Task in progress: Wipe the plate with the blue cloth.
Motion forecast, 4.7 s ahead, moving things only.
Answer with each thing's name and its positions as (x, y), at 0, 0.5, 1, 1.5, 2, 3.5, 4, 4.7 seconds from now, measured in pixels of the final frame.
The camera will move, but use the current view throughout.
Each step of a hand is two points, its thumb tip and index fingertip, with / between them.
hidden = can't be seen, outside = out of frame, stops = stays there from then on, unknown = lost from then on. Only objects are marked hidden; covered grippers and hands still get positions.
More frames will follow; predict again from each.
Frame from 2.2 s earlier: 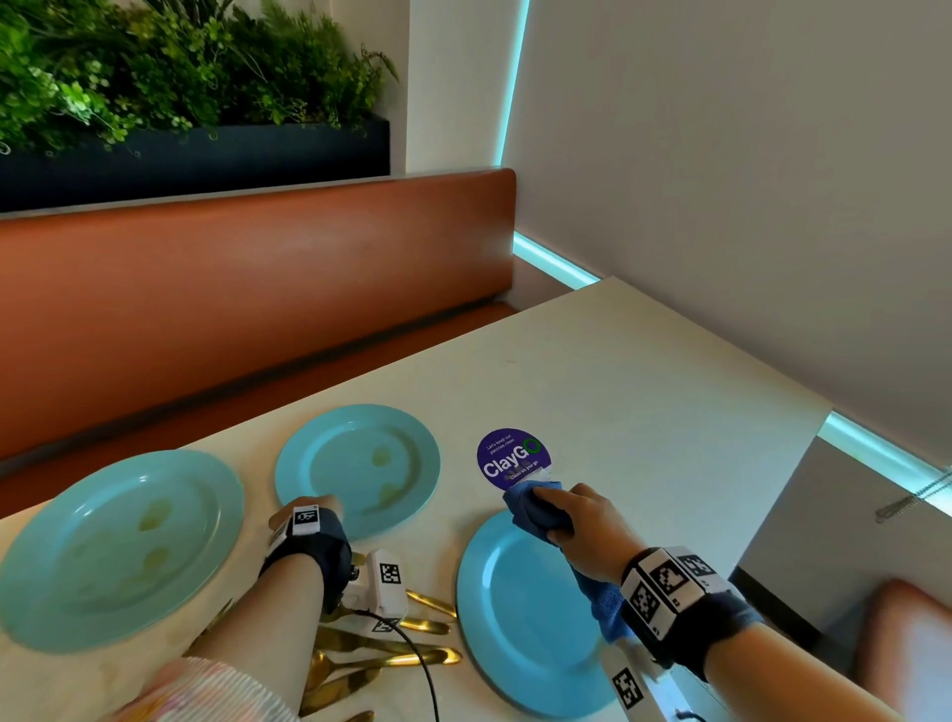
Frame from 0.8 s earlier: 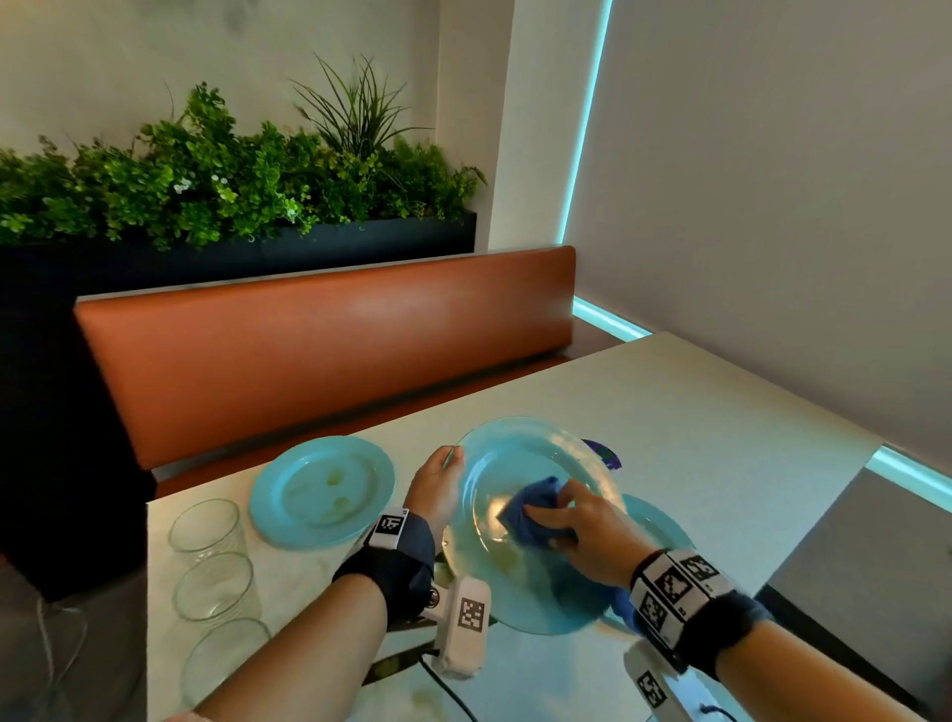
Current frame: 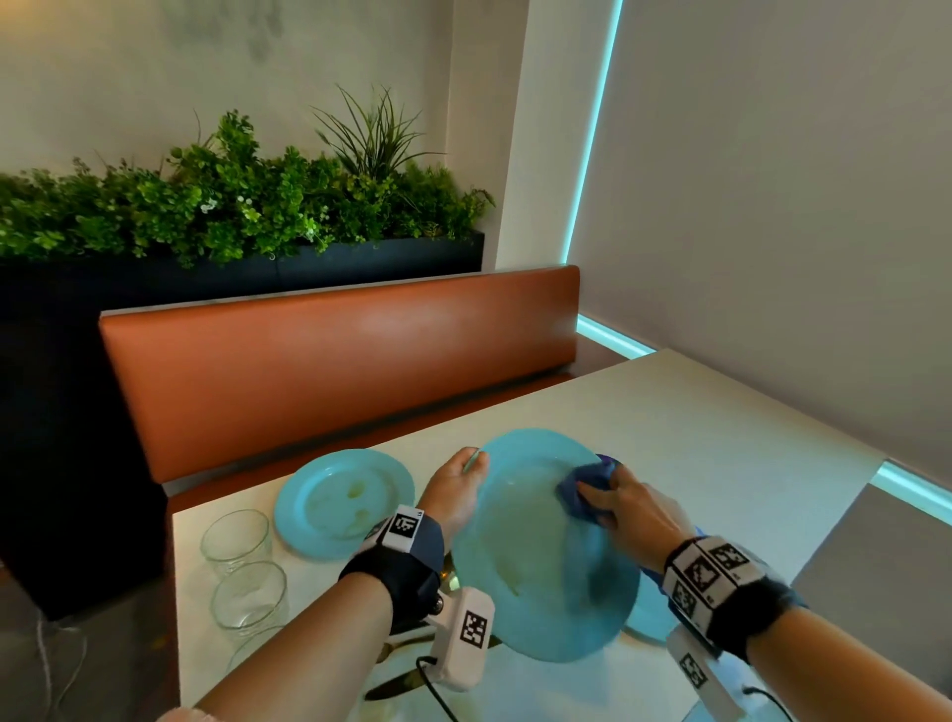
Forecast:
blue cloth: (586, 491) (561, 475) (559, 481) (578, 490) (562, 433) (582, 580) (669, 474) (666, 502)
light blue plate: (544, 543) (541, 539) (534, 511) (527, 493) (546, 513) (561, 524) (628, 563) (654, 579)
left hand: (482, 449)/(484, 446) (478, 448)/(484, 449) (472, 431)/(477, 433) (464, 423)/(467, 424) (490, 445)/(507, 457) (498, 459)/(508, 468) (562, 497)/(560, 511) (609, 546)/(573, 536)
right hand: (593, 510)/(563, 486) (573, 491)/(545, 466) (576, 496)/(543, 472) (593, 507)/(557, 482) (563, 454)/(553, 408) (601, 584)/(557, 572) (668, 476)/(654, 441) (668, 505)/(659, 471)

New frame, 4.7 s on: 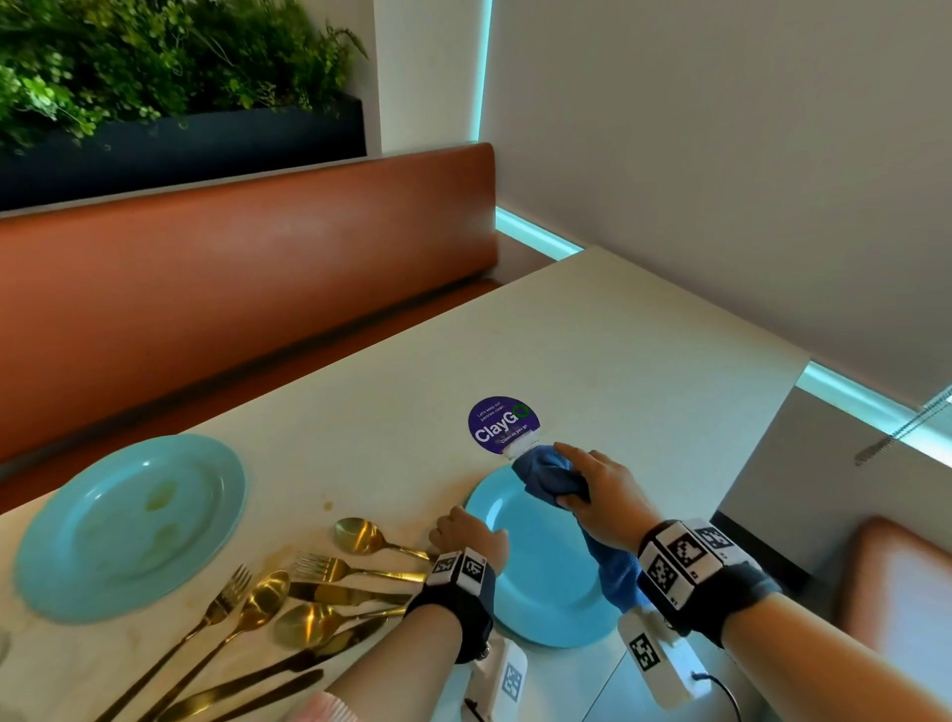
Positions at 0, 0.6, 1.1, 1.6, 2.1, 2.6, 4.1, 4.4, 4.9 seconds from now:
blue cloth: (559, 482) (443, 481) (362, 481) (347, 456) (353, 462) (370, 450) (359, 410) (259, 568) (296, 433)
light blue plate: (131, 525) (131, 525) (133, 520) (134, 465) (282, 475) (336, 521) (335, 502) (316, 476) (344, 495)
left hand: (497, 529)/(458, 516) (286, 501)/(252, 502) (143, 555)/(125, 574) (95, 507)/(76, 507) (130, 465)/(166, 452) (177, 465)/(212, 464) (202, 421)/(237, 434) (173, 413)/(207, 418) (209, 421)/(241, 435)
right hand: (561, 488)/(554, 438) (447, 488)/(434, 447) (368, 487)/(345, 461) (354, 461)/(334, 430) (359, 483)/(350, 432) (347, 474)/(364, 409) (344, 436)/(332, 381) (266, 615)/(246, 568) (287, 460)/(269, 398)

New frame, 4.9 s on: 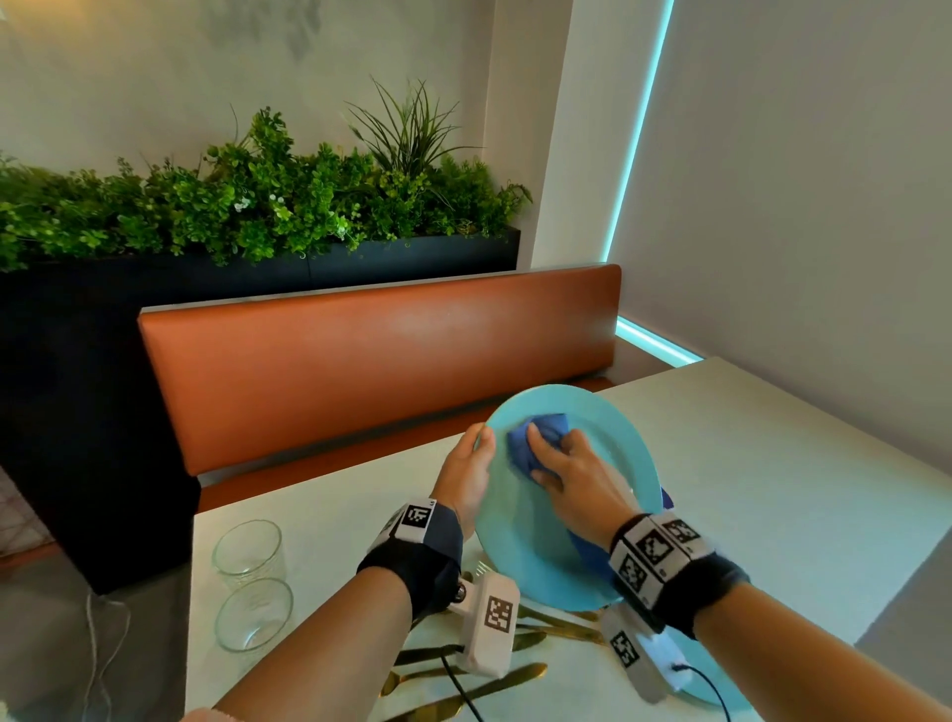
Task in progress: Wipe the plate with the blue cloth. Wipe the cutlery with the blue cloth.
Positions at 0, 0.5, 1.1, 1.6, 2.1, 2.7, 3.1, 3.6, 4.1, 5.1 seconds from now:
blue cloth: (540, 447) (584, 416) (497, 453) (559, 565) (541, 550) (575, 498) (641, 534) (661, 591) (736, 513) (669, 531)
light blue plate: (567, 496) (551, 508) (555, 512) (537, 509) (566, 502) (629, 531) (614, 536) (626, 535) (693, 597) (695, 609)
left hand: (491, 428)/(511, 440) (479, 436)/(501, 438) (450, 422)/(508, 448) (462, 444)/(481, 449) (491, 432)/(507, 435) (555, 451)/(569, 467) (548, 455)/(561, 464) (559, 464)/(564, 474) (617, 533)/(611, 547) (584, 570)/(564, 550)
right hand: (534, 462)/(523, 421) (583, 460)/(579, 422) (500, 474)/(478, 433) (563, 576)/(532, 559) (545, 584)/(511, 545) (568, 534)/(554, 480) (661, 545)/(637, 506) (677, 589)/(642, 559) (727, 507)/(720, 472) (658, 525)/(652, 490)

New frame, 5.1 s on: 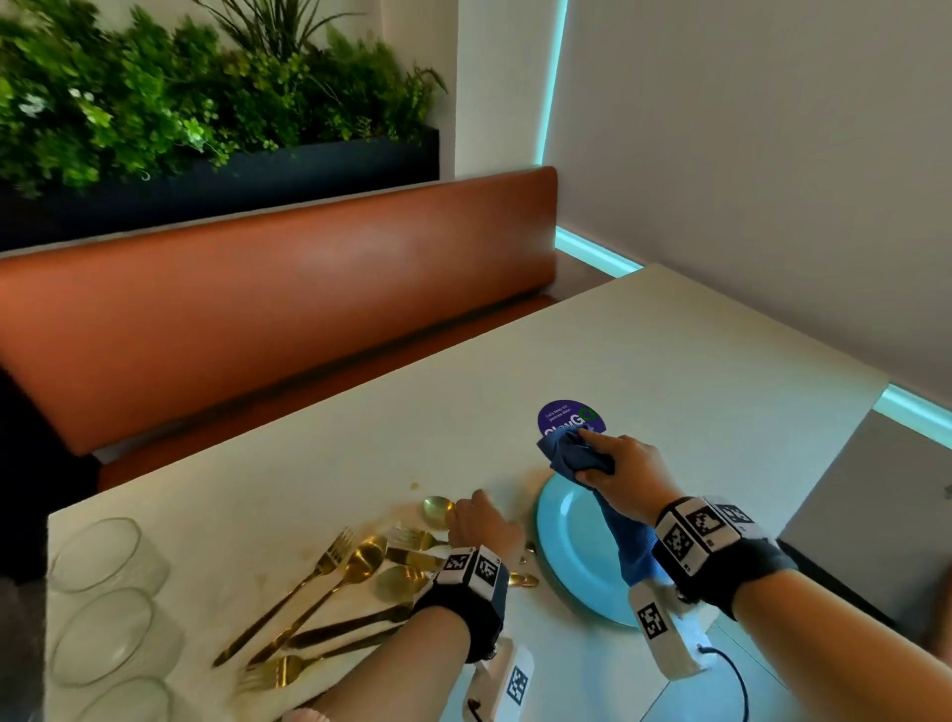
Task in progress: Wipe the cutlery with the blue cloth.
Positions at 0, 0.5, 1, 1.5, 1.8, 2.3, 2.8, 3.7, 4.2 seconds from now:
blue cloth: (589, 470) (522, 554) (520, 539) (495, 556) (457, 556) (441, 560) (452, 547) (438, 526) (431, 510)
gold spoon: (324, 595) (324, 595) (324, 595) (335, 573) (383, 541) (384, 563) (392, 563) (415, 489) (404, 454)
left hand: (504, 518)/(485, 498) (318, 569)/(314, 569) (325, 575)/(321, 575) (347, 562)/(338, 563) (400, 537)/(404, 540) (410, 545)/(407, 566) (402, 567)/(407, 566) (401, 541)/(412, 551) (413, 538)/(420, 542)
right hand: (577, 466)/(573, 427) (498, 510)/(501, 490) (489, 483)/(494, 491) (467, 493)/(471, 518) (470, 485)/(449, 508) (420, 511)/(428, 524) (429, 495)/(445, 506) (406, 499)/(418, 510) (397, 486)/(412, 498)

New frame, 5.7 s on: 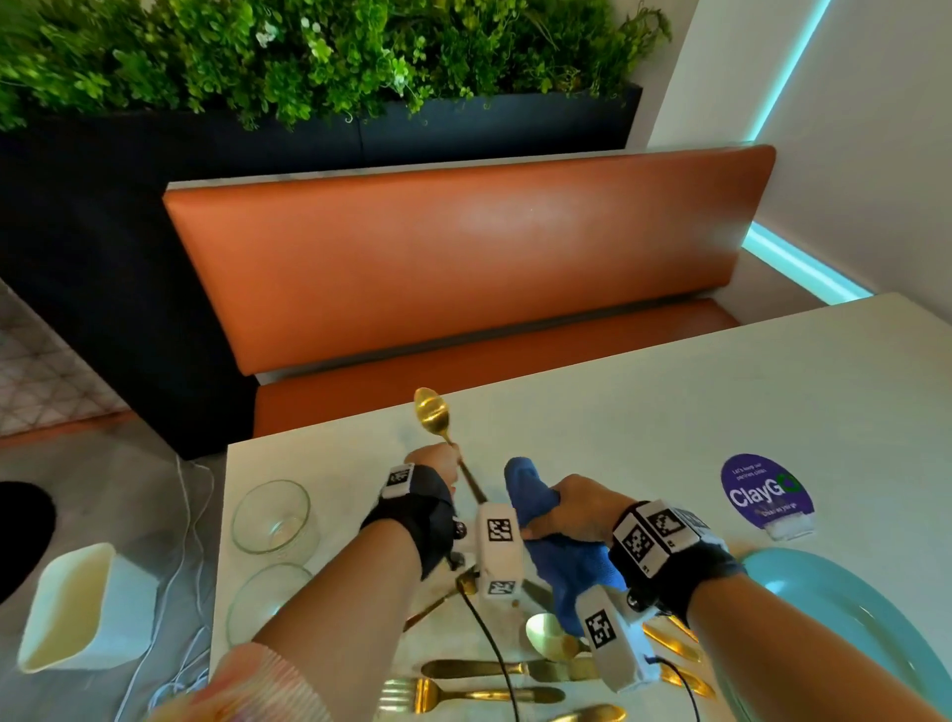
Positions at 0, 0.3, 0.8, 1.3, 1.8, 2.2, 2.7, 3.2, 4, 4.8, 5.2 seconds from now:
blue cloth: (556, 548) (589, 530) (620, 550) (625, 585) (686, 666) (622, 630) (645, 608) (704, 571) (622, 625) (619, 589) (624, 584)
gold spoon: (461, 463) (402, 483) (391, 481) stops
gold fork: (439, 601) (439, 601) (439, 601) (439, 601) (464, 576) (594, 606) (599, 666) (585, 594) (609, 557) (611, 501) (598, 498)
left hand: (458, 446)/(466, 461) (396, 473)/(395, 474) (383, 489)/(370, 481) (422, 577)/(411, 559) (465, 573)/(462, 570) (587, 612)/(611, 617) (596, 640)/(620, 670) (585, 601)/(602, 606) (592, 545)/(603, 540) (583, 586)/(604, 584) (554, 502)/(553, 491)
right hand: (520, 528)/(541, 532) (546, 505)/(575, 474) (572, 511)/(588, 504) (625, 511)/(598, 536) (709, 602)/(661, 604) (658, 583)/(624, 577) (643, 553)/(650, 561) (736, 505)/(724, 529) (626, 531)/(585, 536) (593, 529)/(590, 539) (591, 528)/(596, 546)

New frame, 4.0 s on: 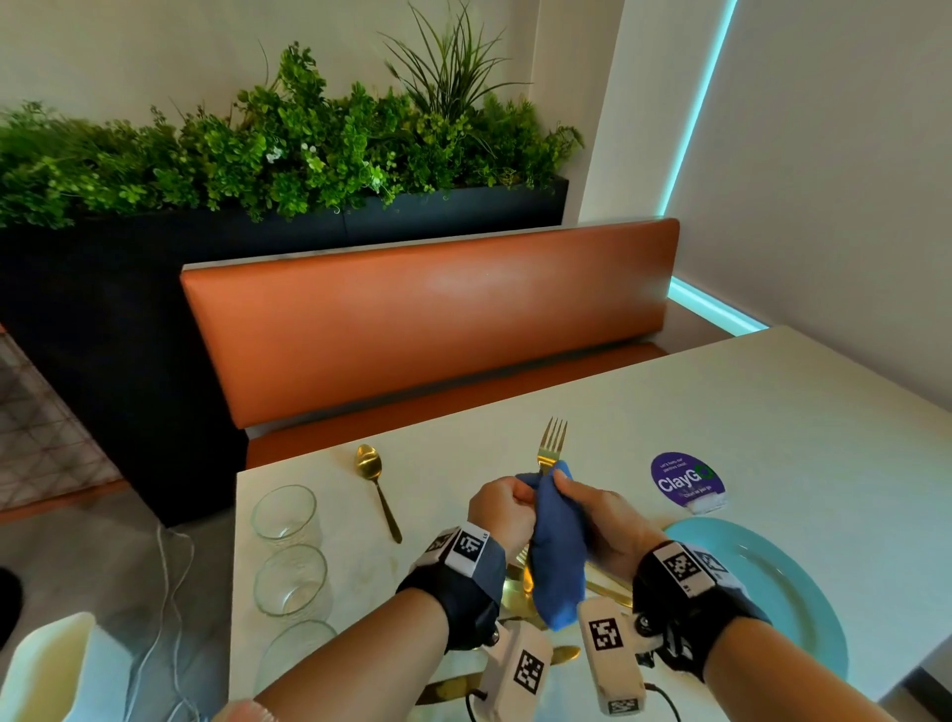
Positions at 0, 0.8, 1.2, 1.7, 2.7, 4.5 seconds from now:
blue cloth: (555, 543) (555, 526) (559, 525) (526, 526) (564, 512) (733, 609)
gold fork: (541, 494) (541, 458) (533, 459) (463, 445) (399, 477) (402, 486)
left hand: (532, 494)/(541, 493) (529, 528)/(545, 527) (506, 473)/(506, 469) (462, 438)/(461, 446) (412, 476)/(395, 486) (603, 565)/(605, 567)
right hand: (552, 476)/(526, 486) (532, 483)/(533, 494) (533, 488)/(538, 500) (492, 494)/(508, 504) (531, 478)/(550, 476) (709, 542)/(705, 569)

